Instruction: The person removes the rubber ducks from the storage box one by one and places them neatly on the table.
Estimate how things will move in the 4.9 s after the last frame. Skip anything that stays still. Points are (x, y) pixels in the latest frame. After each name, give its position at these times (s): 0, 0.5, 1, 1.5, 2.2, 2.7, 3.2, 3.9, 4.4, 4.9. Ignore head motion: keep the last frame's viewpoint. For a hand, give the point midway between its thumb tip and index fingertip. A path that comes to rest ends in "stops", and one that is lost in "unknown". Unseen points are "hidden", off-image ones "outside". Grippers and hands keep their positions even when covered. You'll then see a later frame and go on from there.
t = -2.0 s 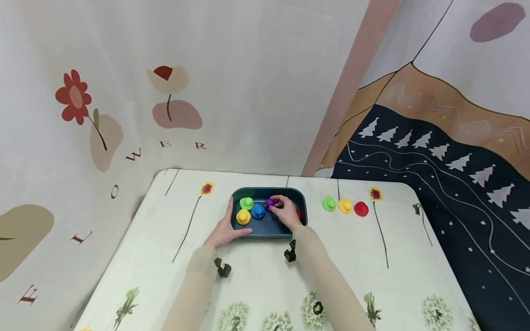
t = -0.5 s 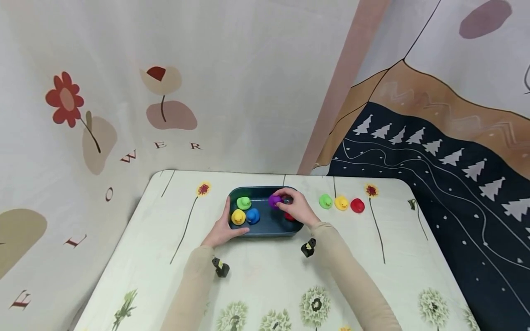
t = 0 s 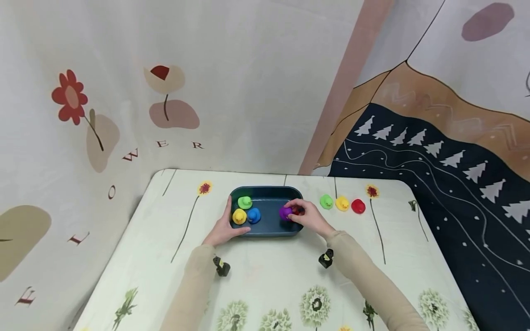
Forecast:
purple rubber duck: (286, 213) (301, 217) (316, 215) (329, 218) stops
right hand: (279, 212) (296, 214) (309, 214) (324, 216) (325, 218) (326, 216) (328, 212) (316, 213) (300, 217) (281, 218)

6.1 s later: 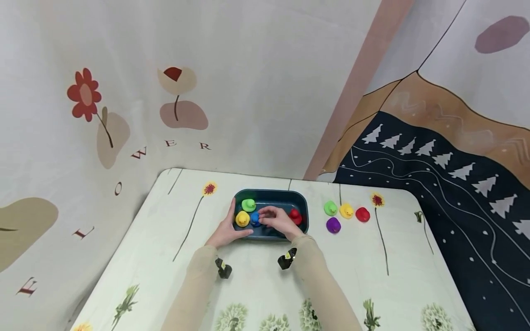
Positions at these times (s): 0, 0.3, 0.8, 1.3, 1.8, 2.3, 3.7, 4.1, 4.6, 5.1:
blue rubber duck: (256, 219) (256, 219) (255, 220) (256, 220) (256, 221) (256, 221) (284, 220) (295, 218) (310, 217) (330, 220)
right hand: (251, 217) (249, 218) (247, 220) (248, 219) (249, 221) (249, 221) (279, 221) (290, 219) (307, 217) (327, 220)

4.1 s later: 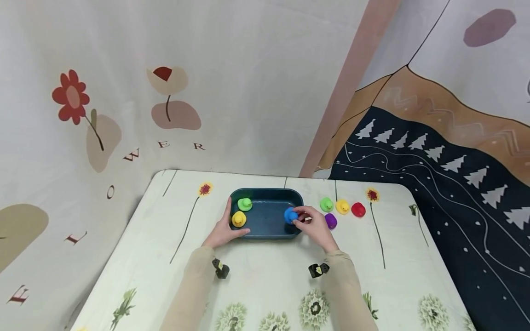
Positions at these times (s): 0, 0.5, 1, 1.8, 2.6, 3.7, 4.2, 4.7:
blue rubber duck: (291, 216) (306, 214) (326, 217) (347, 221) stops
right hand: (286, 217) (303, 214) (323, 217) (346, 221) (344, 223) (338, 218) (315, 221) (297, 219)

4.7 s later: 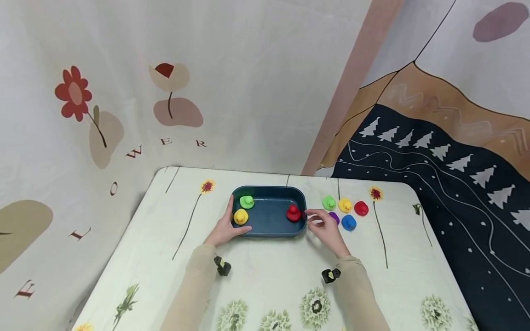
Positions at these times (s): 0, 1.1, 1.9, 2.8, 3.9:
red rubber duck: (293, 213) (292, 211) (289, 216) (287, 216) (320, 220)
right hand: (299, 218) (281, 207) (278, 215) (280, 214) (313, 220)

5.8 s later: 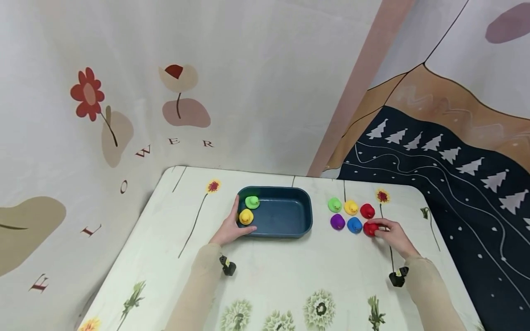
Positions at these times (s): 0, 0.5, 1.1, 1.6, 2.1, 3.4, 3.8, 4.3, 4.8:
right hand: (365, 227) (364, 227) (368, 228) (369, 221) (355, 215) (301, 216) (287, 219) (268, 219) (255, 218)

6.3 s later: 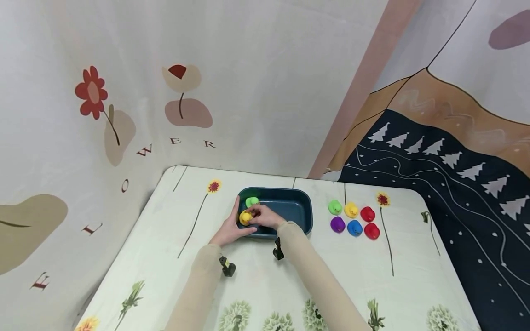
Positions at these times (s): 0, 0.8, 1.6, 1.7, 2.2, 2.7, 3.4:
yellow rubber duck: (245, 217) (253, 217) (263, 217) (265, 217) (277, 218) (291, 215) (307, 223)
right hand: (239, 218) (245, 218) (256, 217) (258, 218) (270, 220) (285, 218) (301, 224)

